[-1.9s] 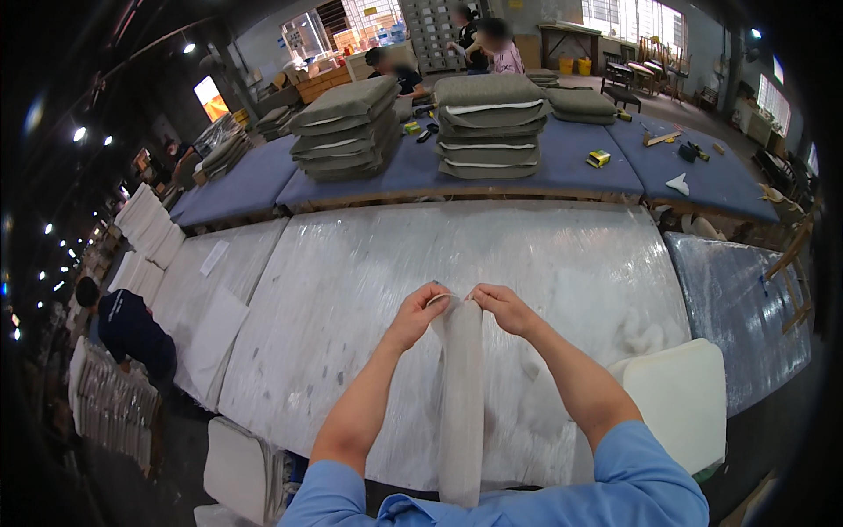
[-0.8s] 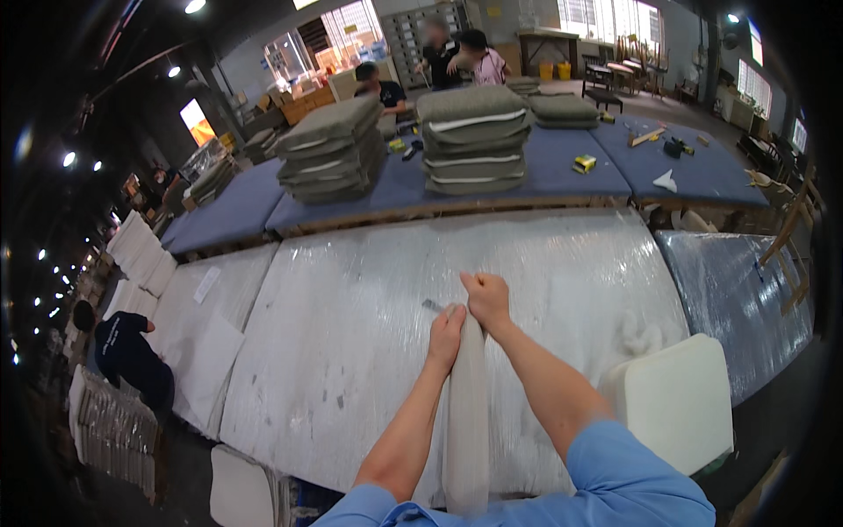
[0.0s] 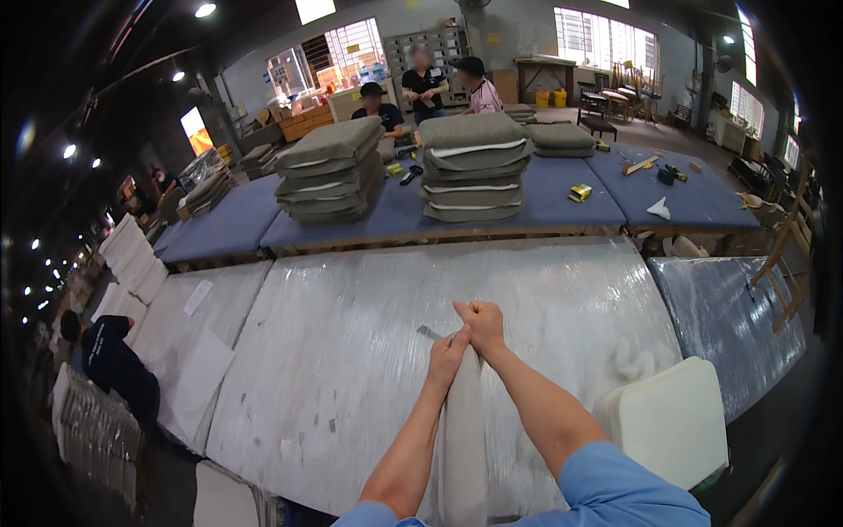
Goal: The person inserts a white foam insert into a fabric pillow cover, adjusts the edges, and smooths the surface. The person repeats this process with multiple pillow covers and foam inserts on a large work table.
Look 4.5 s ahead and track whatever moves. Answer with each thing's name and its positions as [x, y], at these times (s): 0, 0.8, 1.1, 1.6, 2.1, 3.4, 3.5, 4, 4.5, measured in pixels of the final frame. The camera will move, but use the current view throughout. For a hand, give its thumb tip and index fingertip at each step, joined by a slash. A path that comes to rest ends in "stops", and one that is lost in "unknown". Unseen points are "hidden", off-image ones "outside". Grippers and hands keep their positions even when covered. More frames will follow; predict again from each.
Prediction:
light grey fabric-covered cushion: [464, 435] [463, 432] [458, 426] [452, 427] [460, 416] [458, 424] stops
left hand: [464, 326]/[470, 345] [457, 325]/[463, 341] [444, 322]/[451, 343] [437, 328]/[445, 344] [427, 342]/[430, 337] [444, 273]/[446, 290] [437, 276]/[447, 295] [451, 325]/[463, 328] [460, 320]/[472, 331]
right hand: [454, 302]/[470, 325] [446, 300]/[460, 317] [435, 298]/[449, 317] [452, 335]/[452, 335] [469, 315]/[457, 321] [454, 327]/[445, 343] [457, 317]/[449, 325] [471, 302]/[473, 322] [456, 291]/[467, 310]

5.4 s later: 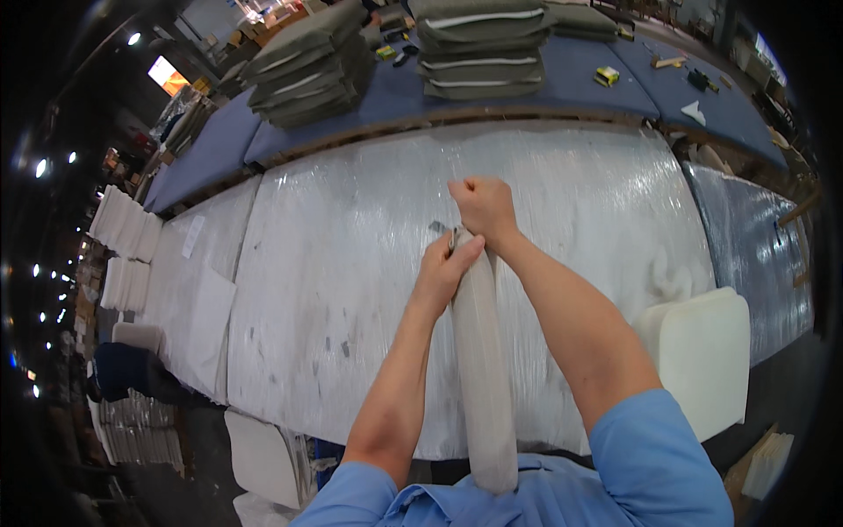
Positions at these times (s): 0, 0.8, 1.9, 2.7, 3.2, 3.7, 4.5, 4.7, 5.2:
light grey fabric-covered cushion: [482, 358] [490, 350] [493, 349] [485, 343] [492, 351] [486, 356] [482, 350] [487, 333] [493, 317]
left hand: [473, 235]/[476, 246] [460, 224]/[476, 229] [468, 153]/[473, 157] [441, 195]/[466, 212] [483, 222]/[483, 248] [494, 240]/[484, 246] [470, 225]/[468, 241] [468, 199]/[465, 214] [438, 191]/[437, 198]
right hand: [455, 185]/[464, 202] [456, 175]/[472, 209] [476, 222]/[464, 244] [486, 202]/[484, 217] [472, 188]/[493, 216] [455, 189]/[465, 205] [509, 237]/[506, 240] [554, 317]/[539, 318] [612, 409]/[567, 368]

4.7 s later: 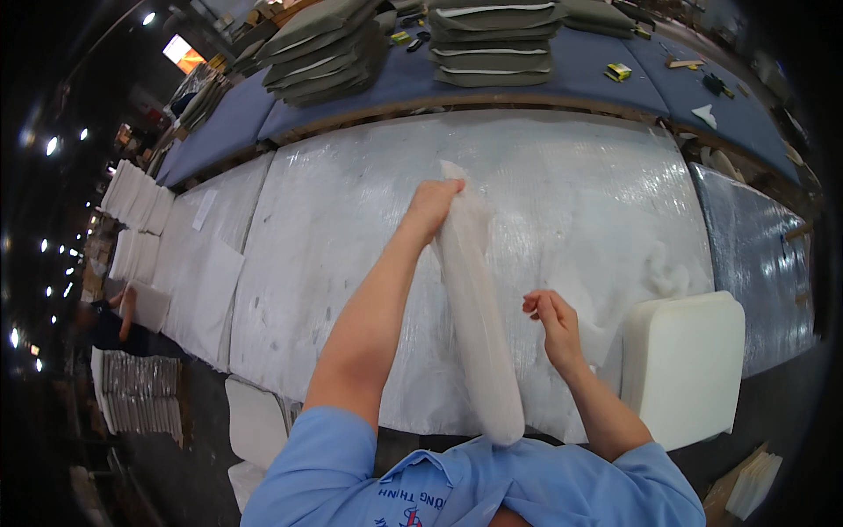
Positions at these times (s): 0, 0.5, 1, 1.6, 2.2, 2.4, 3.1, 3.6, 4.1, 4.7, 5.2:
light grey fabric-covered cushion: [476, 310] [484, 295] [485, 301] [500, 311] [500, 312] [507, 309] [486, 316] [462, 314] stops
left hand: [463, 180]/[461, 195] [436, 172]/[437, 179] [450, 181]/[452, 193] [463, 185]/[463, 197] [458, 177]/[461, 187] [474, 180]/[471, 190] [439, 189]/[446, 204] [401, 189]/[440, 204] [403, 184]/[442, 207] [396, 189]/[431, 211] [407, 203]/[416, 200]
right hand: [540, 298]/[527, 298] [588, 389]/[548, 346] [515, 395]/[543, 337] [473, 270]/[497, 259] [487, 336]/[516, 257] [533, 404]/[569, 328] [430, 268]/[457, 216] [422, 166]/[421, 187] [409, 161]/[434, 187] [405, 165]/[420, 183] [432, 162]/[437, 185]

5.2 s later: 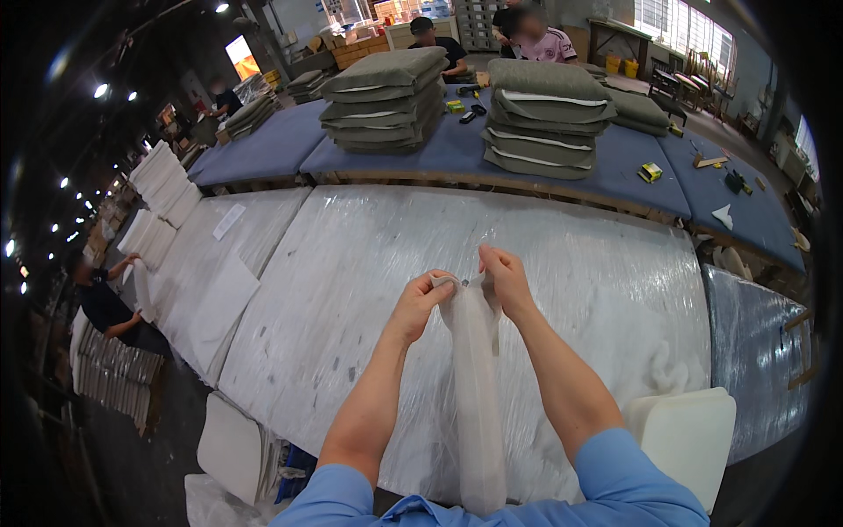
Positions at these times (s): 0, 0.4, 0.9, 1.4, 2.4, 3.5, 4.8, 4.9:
light grey fabric-covered cushion: [476, 393] [476, 393] [480, 392] [473, 391] [474, 393] [473, 390] [393, 406] [392, 406]
left hand: [450, 282]/[458, 280] [446, 241]/[457, 249] [456, 297]/[462, 286] [446, 274]/[453, 283] [469, 228]/[475, 251] [473, 288]/[474, 288] [309, 415]/[322, 417] [311, 419]/[322, 423]
right hand: [481, 249]/[480, 270] [465, 281]/[457, 295] [480, 275]/[473, 300] [474, 280]/[463, 304] [484, 277]/[475, 290] [517, 275]/[518, 286] [432, 307]/[439, 312] [433, 308]/[437, 311]

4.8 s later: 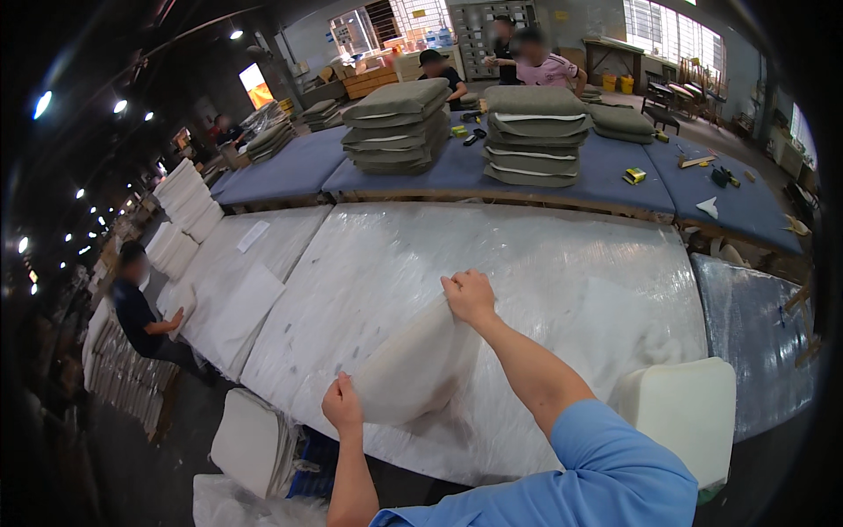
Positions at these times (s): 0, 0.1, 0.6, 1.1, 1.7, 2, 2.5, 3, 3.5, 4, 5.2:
light grey fabric-covered cushion: [412, 366] [412, 366] [419, 371] [356, 411] [340, 396] [366, 399] [381, 398] [391, 396] [406, 391] [411, 382] [408, 389]
left hand: [338, 375]/[349, 381] [339, 379]/[348, 387] [349, 408]/[356, 407] [306, 460]/[307, 443] [357, 468]/[320, 429] [379, 462]/[356, 430] [385, 467]/[364, 418] [390, 377]/[370, 340] [397, 283]/[411, 290] [377, 272]/[392, 278] [389, 313]/[403, 304]
right hand: [445, 279]/[451, 286] [446, 279]/[449, 285] [504, 283]/[472, 293] [424, 324]/[399, 333] [330, 364]/[336, 371] [392, 360]/[384, 356] [420, 371]/[409, 366] [415, 373]/[407, 369] [420, 381]/[417, 368] [401, 272]/[400, 276] [403, 269]/[404, 284]

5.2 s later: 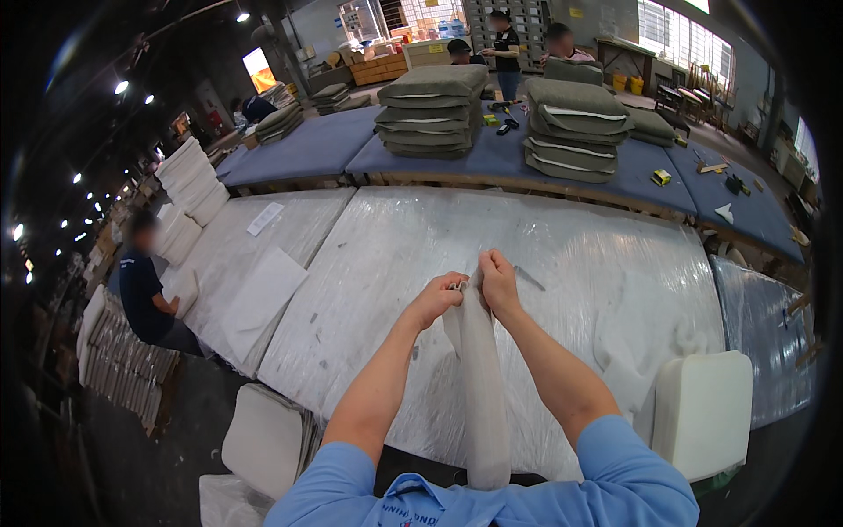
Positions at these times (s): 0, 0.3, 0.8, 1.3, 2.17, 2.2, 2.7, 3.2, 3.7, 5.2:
left hand: [460, 298]/[473, 288] [462, 285]/[477, 285] [460, 277]/[476, 287] [469, 280]/[483, 281] [465, 260]/[473, 258] [465, 257]/[473, 255] [462, 260]/[470, 268] [470, 250]/[475, 249] [492, 223]/[494, 232] [505, 276]/[503, 294]
right hand: [479, 251]/[479, 266] [461, 249]/[481, 269] [463, 249]/[470, 257] [476, 248]/[482, 263] [494, 272]/[482, 281] [494, 272]/[482, 281] [493, 271]/[481, 277] [488, 284]/[475, 289] [494, 280]/[485, 296] [488, 250]/[496, 264]

